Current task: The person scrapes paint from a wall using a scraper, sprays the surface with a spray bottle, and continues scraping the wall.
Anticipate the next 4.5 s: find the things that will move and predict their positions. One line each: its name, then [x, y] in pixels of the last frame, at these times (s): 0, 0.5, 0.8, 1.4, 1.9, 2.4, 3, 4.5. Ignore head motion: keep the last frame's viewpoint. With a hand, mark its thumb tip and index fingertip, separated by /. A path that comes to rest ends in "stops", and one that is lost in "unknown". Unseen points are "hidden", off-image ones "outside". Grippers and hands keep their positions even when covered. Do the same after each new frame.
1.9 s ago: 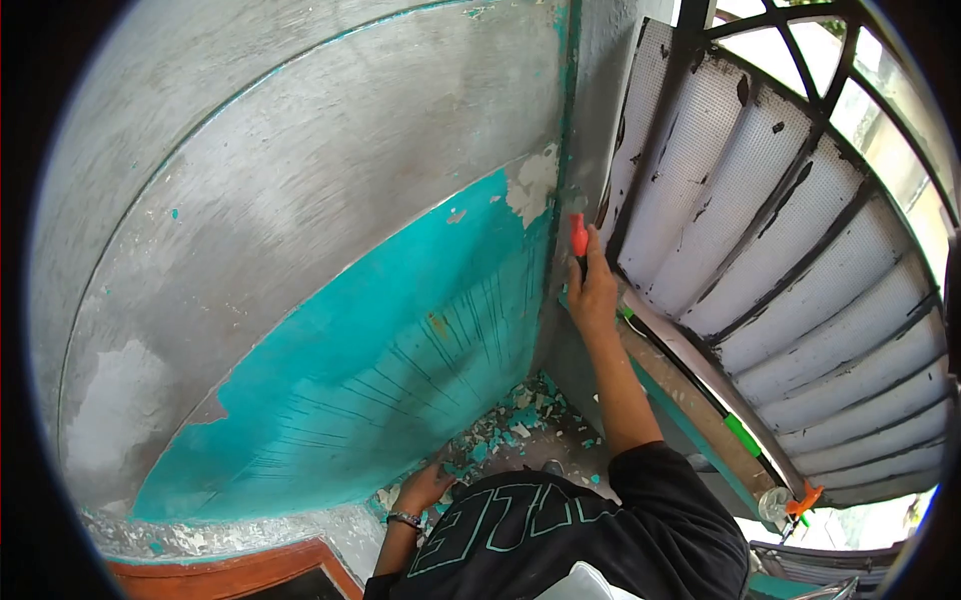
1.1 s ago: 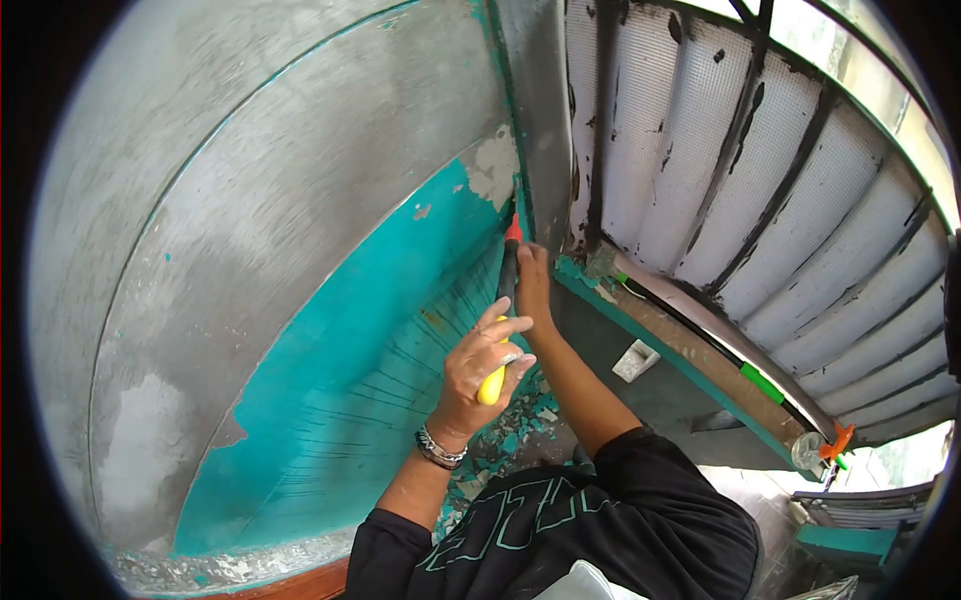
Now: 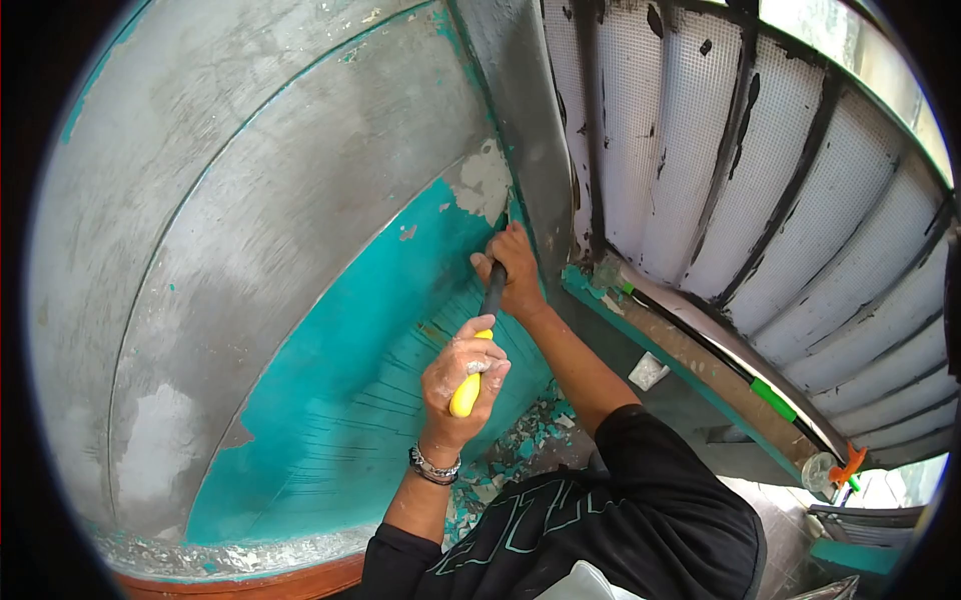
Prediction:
paint scraper with yellow, black and red handle: [493, 292] [466, 289] [465, 299] [464, 311] [470, 332] [475, 323] [465, 322] [471, 302]
left hand: [507, 361]/[489, 363] [448, 361]/[435, 357] [448, 363]/[444, 347] [444, 389]/[440, 380] [470, 407]/[464, 399] [471, 403]/[466, 396] [462, 400]/[457, 394] [456, 374]/[454, 360]
right hand: [477, 256]/[495, 260] [464, 254]/[478, 258] [467, 257]/[482, 259] [460, 272]/[478, 275] [452, 301]/[474, 301] [455, 295]/[476, 294] [448, 290]/[469, 293] [450, 277]/[473, 286]

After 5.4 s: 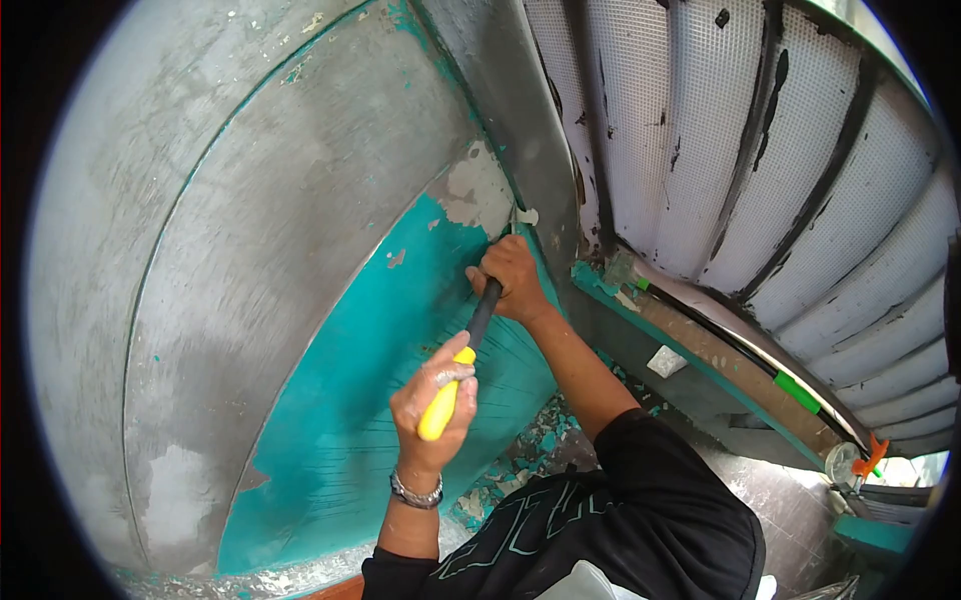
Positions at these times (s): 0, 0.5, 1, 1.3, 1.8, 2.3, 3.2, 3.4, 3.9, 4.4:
paint scraper with yellow, black and red handle: [485, 307] [487, 331] [481, 360] [471, 350] [480, 347] [472, 339] [487, 319] [490, 340] [496, 361] [489, 359]
left hand: [470, 380]/[464, 371] [461, 408]/[459, 399] [481, 443]/[474, 437] [466, 428]/[458, 422] [481, 425]/[475, 419] [462, 418]/[456, 413] [477, 394]/[468, 390] [492, 420]/[483, 418] [503, 463]/[500, 426] [484, 434]/[470, 397]
right hand: [469, 273]/[493, 278] [469, 288]/[493, 300] [458, 323]/[479, 327] [454, 314]/[474, 319] [462, 311]/[482, 314] [458, 308]/[477, 315] [473, 286]/[496, 290] [476, 305]/[486, 297] [505, 311]/[516, 289] [500, 308]/[505, 279]

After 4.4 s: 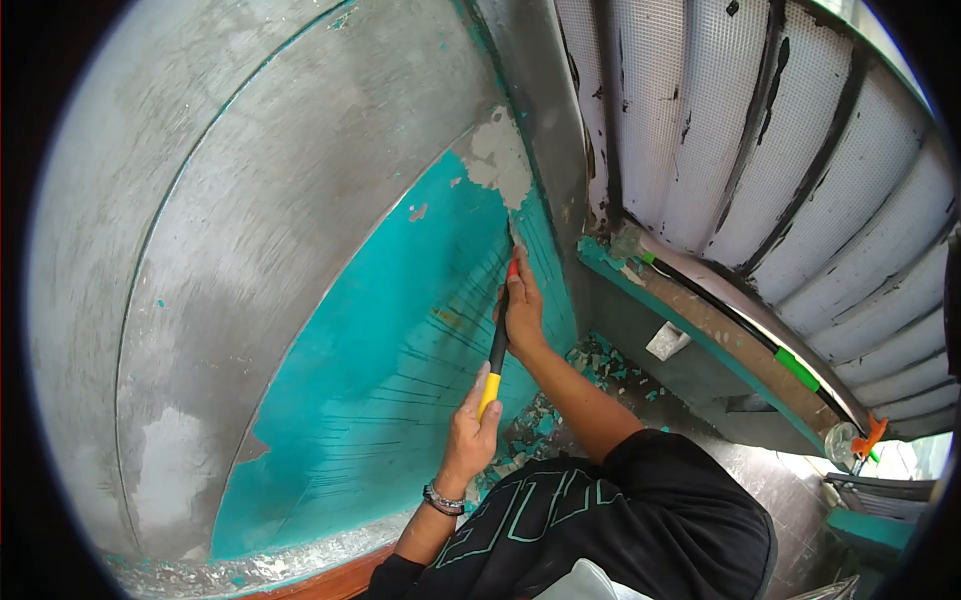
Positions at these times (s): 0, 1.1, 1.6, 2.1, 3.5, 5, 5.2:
paint scraper with yellow, black and red handle: [502, 322] [504, 321] [515, 309] [523, 300] [565, 352] [494, 321] [501, 310]
left hand: [497, 398]/[483, 360] [488, 392]/[490, 349] [500, 376]/[501, 334] [511, 366]/[509, 323] [473, 461]/[463, 437] [505, 422]/[487, 362] [511, 400]/[491, 345]
right hand: [512, 274]/[517, 246] [514, 267]/[521, 238] [524, 259]/[530, 232] [532, 246]/[538, 219] [554, 310]/[543, 301] [490, 274]/[503, 240] [496, 260]/[509, 227]

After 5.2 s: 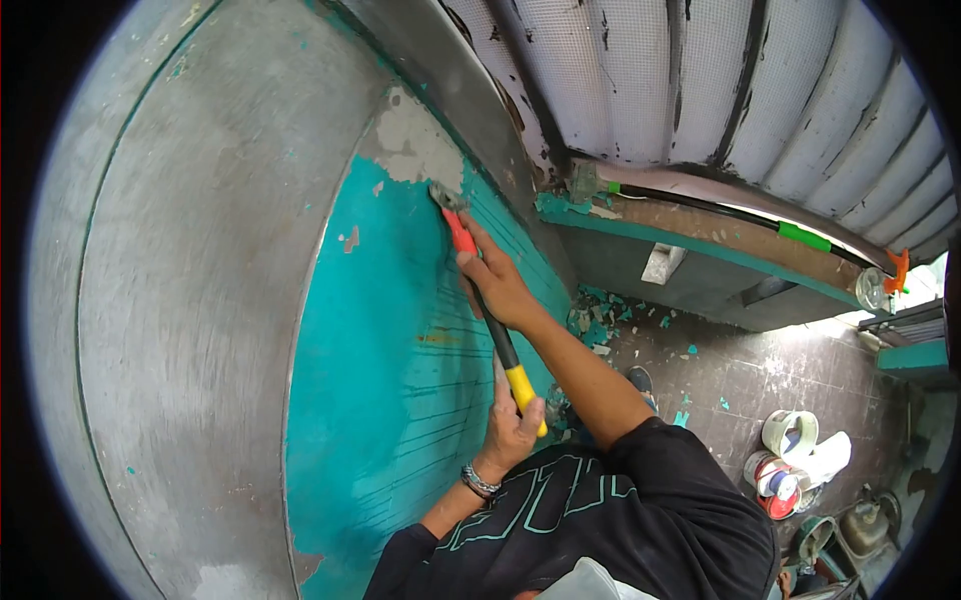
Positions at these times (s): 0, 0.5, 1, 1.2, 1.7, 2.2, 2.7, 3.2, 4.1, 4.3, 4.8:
paint scraper with yellow, black and red handle: [488, 306] [508, 311] [507, 312] [500, 319] [509, 305] [499, 304] [500, 295] [500, 312] [513, 282] [512, 275] [515, 283]
left hand: [542, 395]/[494, 348] [523, 414]/[494, 369] unknown
right hand: [459, 255]/[457, 215] [474, 256]/[469, 227] [475, 249]/[474, 221] [471, 262]/[470, 234] [471, 244]/[470, 217] [466, 238]/[467, 204] [465, 239]/[463, 204] [465, 267]/[462, 228] [473, 248]/[469, 210] [470, 247]/[466, 213] [468, 251]/[469, 220]

